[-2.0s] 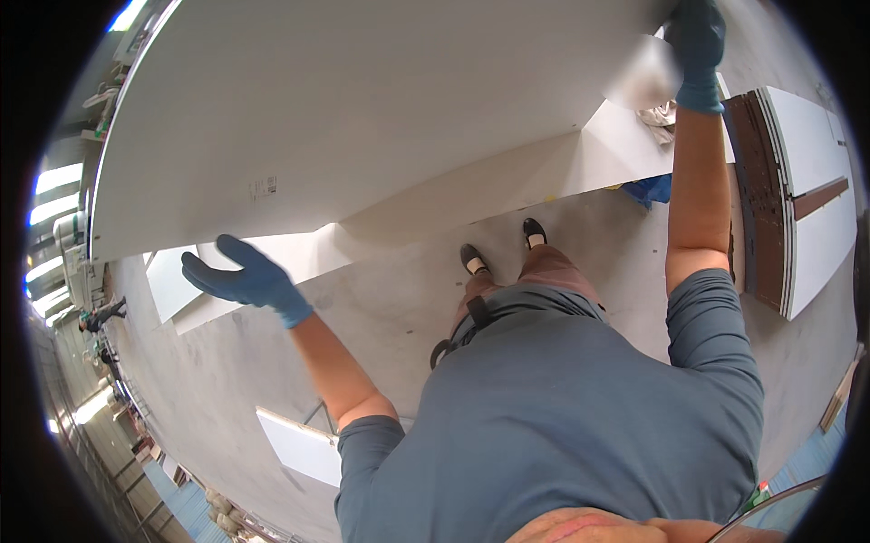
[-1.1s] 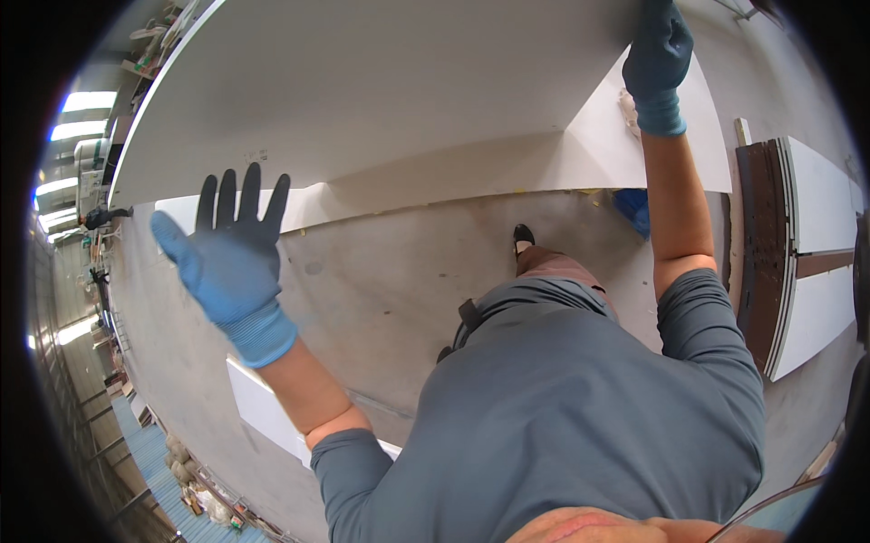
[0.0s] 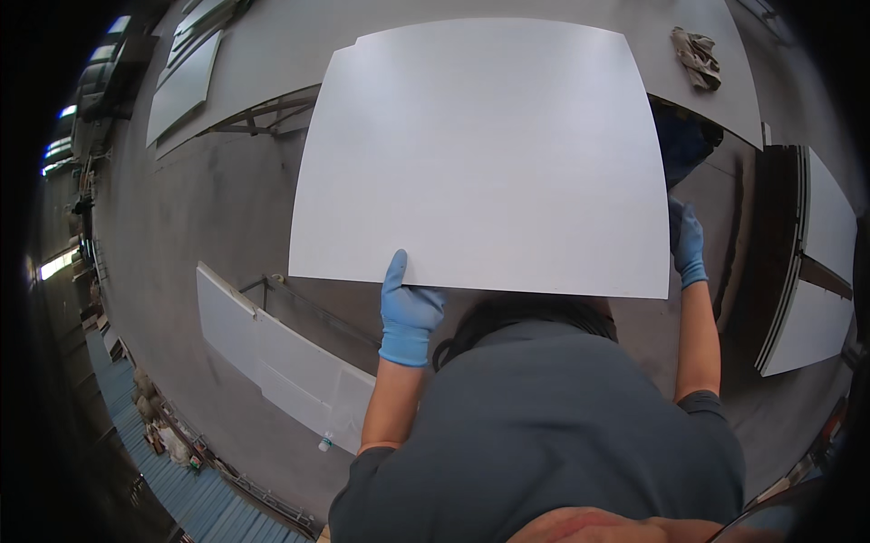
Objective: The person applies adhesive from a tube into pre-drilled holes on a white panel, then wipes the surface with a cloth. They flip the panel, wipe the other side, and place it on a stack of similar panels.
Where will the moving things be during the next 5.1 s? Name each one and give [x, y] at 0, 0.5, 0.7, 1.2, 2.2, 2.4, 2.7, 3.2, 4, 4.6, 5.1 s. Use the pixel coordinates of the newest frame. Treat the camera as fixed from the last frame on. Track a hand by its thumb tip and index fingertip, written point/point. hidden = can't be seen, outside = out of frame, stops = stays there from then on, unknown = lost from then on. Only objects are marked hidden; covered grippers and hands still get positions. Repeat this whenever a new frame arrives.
large white notched panel: [483, 156] [478, 159] [492, 157] [494, 160] [513, 129] [479, 99] [455, 89] [451, 76] [456, 91] [457, 92] [456, 99]
left hand: [397, 253]/[415, 239] [409, 257]/[428, 242] [411, 257]/[432, 244] [415, 260]/[445, 252] [335, 195]/[345, 203] [336, 216]/[351, 220] [378, 239]/[393, 240] [412, 230]/[427, 231] [446, 213]/[456, 211] [446, 215]/[456, 216] [439, 221]/[455, 224]
right hand: [681, 200]/[665, 192] [651, 142]/[639, 155] [653, 144]/[645, 160] [656, 136]/[647, 155] [653, 84]/[654, 109] [604, 31]/[612, 54] outside/[550, 9] outside [589, 89]/[590, 97] [590, 67]/[587, 70] [595, 29]/[594, 32]

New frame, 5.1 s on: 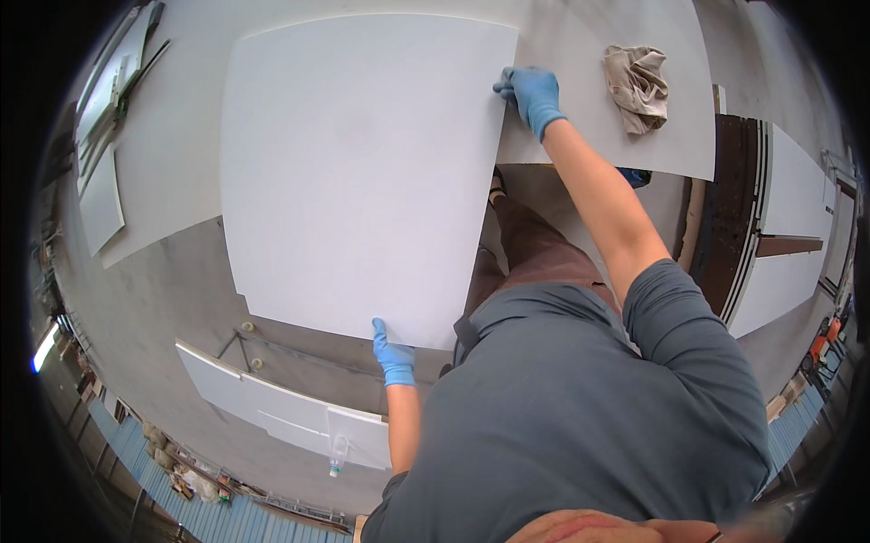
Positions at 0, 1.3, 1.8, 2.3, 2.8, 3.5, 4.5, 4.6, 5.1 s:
right hand: [507, 72]/[506, 76] [512, 77]/[512, 80] [515, 67]/[514, 68] [512, 61]/[514, 61] [518, 43]/[518, 45] [515, 59]/[517, 59] [504, 92]/[504, 96] stops

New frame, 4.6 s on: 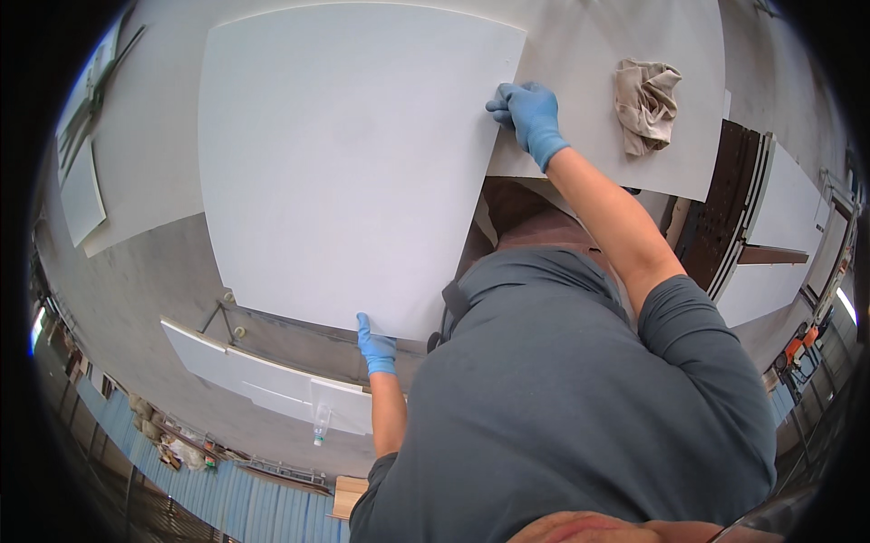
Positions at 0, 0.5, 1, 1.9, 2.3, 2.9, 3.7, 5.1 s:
crumpled beige cloth: [646, 106] [646, 106] [646, 106] [646, 106] [646, 106] [646, 106] [446, 157] [586, 48]
right hand: [505, 93]/[504, 96] [506, 95]/[504, 98] [505, 89]/[505, 92] [499, 121]/[498, 124] [501, 119]/[502, 121] [506, 85]/[505, 91] [463, 193]/[444, 186] [516, 49]/[515, 55]

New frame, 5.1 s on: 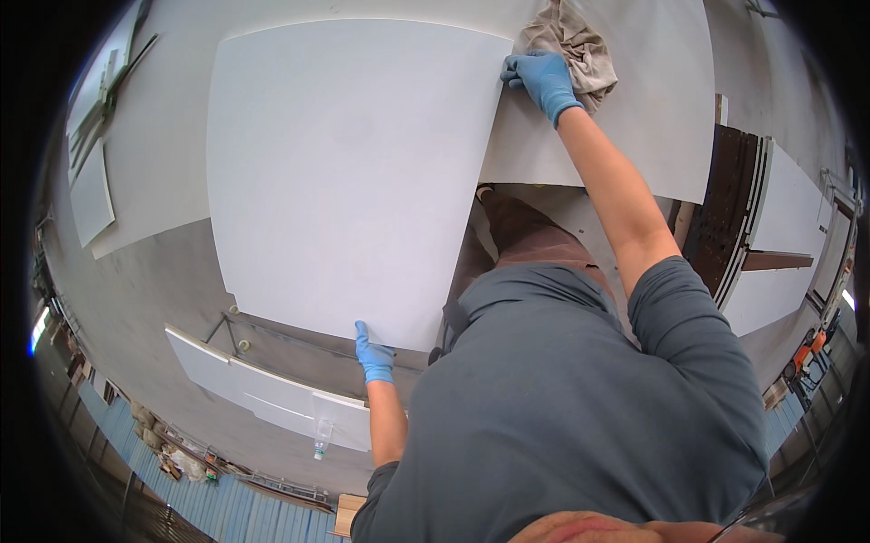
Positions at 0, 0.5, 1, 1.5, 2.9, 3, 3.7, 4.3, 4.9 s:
crumpled beige cloth: [574, 57] [574, 57] [574, 57] [574, 57] [574, 57] [574, 57] [574, 57] [564, 36] [532, 26]
right hand: [507, 61]/[507, 66] [508, 55]/[509, 58] [507, 61]/[511, 65] [502, 106]/[499, 111] [501, 97]/[499, 108] [501, 97]/[499, 108] [502, 77]/[505, 86] [558, 44]/[555, 22] [543, 50]/[525, 35]

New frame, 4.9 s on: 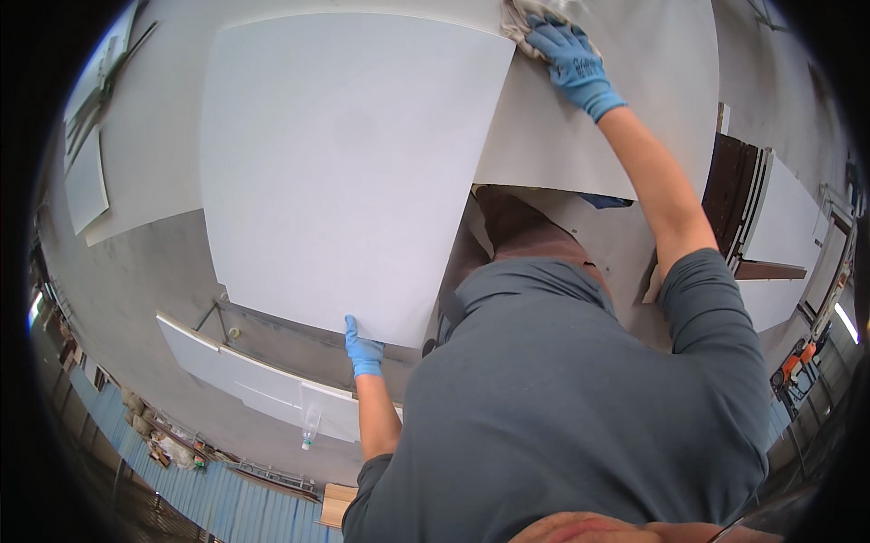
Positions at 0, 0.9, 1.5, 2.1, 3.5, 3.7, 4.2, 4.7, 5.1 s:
large white notched panel: [343, 168] [341, 170] [341, 174] [349, 170] [341, 178] [337, 183] [342, 179] [343, 186] [336, 175]
crumpled beige cloth: [537, 27] [397, 172] [455, 85] [320, 302] [194, 67] [197, 141] [198, 168] [209, 77] [193, 114]
left hand: [347, 315]/[362, 306] [347, 314]/[360, 306] [350, 313]/[361, 304] [362, 309]/[362, 302] [370, 313]/[368, 309] stops
right hand: [547, 52]/[529, 36] [420, 171]/[391, 160] [495, 100]/[478, 71] [347, 290]/[324, 293] [217, 71]/[199, 65] [223, 113]/[203, 111] [233, 151]/[210, 149] [232, 66]/[214, 59] [222, 109]/[204, 107]

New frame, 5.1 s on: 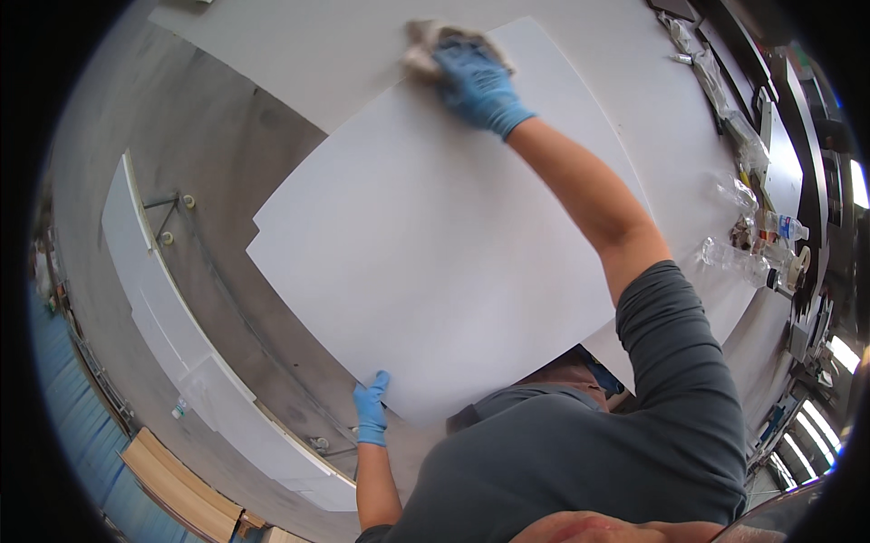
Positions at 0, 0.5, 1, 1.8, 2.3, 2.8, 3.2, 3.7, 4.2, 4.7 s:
large white notched panel: [442, 224] [446, 236] [456, 239] [445, 248] [456, 265] [455, 261] [459, 255] [464, 257] [459, 272] [458, 274]
crumpled beige cloth: [446, 49] [505, 25] [337, 356] [281, 268] [450, 391] [643, 317] [690, 320] stops
left hand: [384, 373]/[378, 365] [389, 368]/[385, 362] [401, 362]/[385, 352] [369, 361]/[388, 352] [334, 364]/[385, 352] [337, 358]/[373, 339] [338, 356]/[365, 339] [353, 355]/[377, 341] [369, 353]/[389, 340] [371, 351]/[389, 338]
right hand: [448, 74]/[437, 48] [481, 40]/[478, 22] [354, 380]/[331, 380] [310, 279]/[287, 267] [476, 413]/[453, 406] [652, 345]/[663, 327] [598, 339]/[609, 317] [640, 316]/[657, 298] [571, 329]/[577, 329] [577, 326]/[576, 327]

